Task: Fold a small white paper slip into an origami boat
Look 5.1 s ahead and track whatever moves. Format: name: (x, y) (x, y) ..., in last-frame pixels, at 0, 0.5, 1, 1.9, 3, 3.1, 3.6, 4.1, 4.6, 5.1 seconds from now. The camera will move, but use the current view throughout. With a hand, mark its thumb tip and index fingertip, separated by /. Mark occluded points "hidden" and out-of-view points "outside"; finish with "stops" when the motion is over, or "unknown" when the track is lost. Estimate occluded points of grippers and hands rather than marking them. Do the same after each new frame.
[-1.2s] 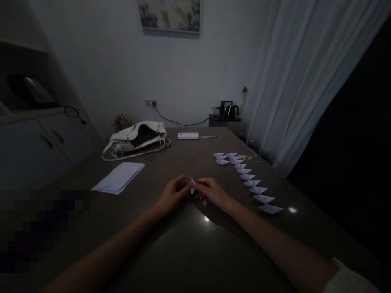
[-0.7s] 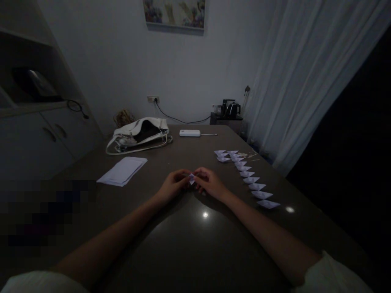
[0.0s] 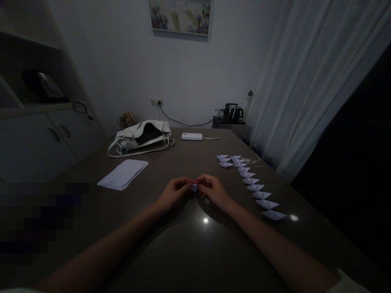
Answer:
left hand: (195, 185)/(198, 185) (197, 190)/(193, 184) (196, 193)/(192, 185) (197, 187)/(195, 193) (195, 184)/(193, 187) (195, 185)/(191, 187) (196, 186)/(190, 192) (198, 186)/(194, 190) stops
right hand: (195, 185)/(196, 184) (197, 187)/(196, 182) (192, 189)/(193, 189) (192, 190)/(199, 182) (193, 189)/(195, 193) (192, 189)/(194, 193) (190, 194)/(194, 198) (194, 189)/(198, 193) (191, 190)/(195, 193) (193, 191)/(199, 194)

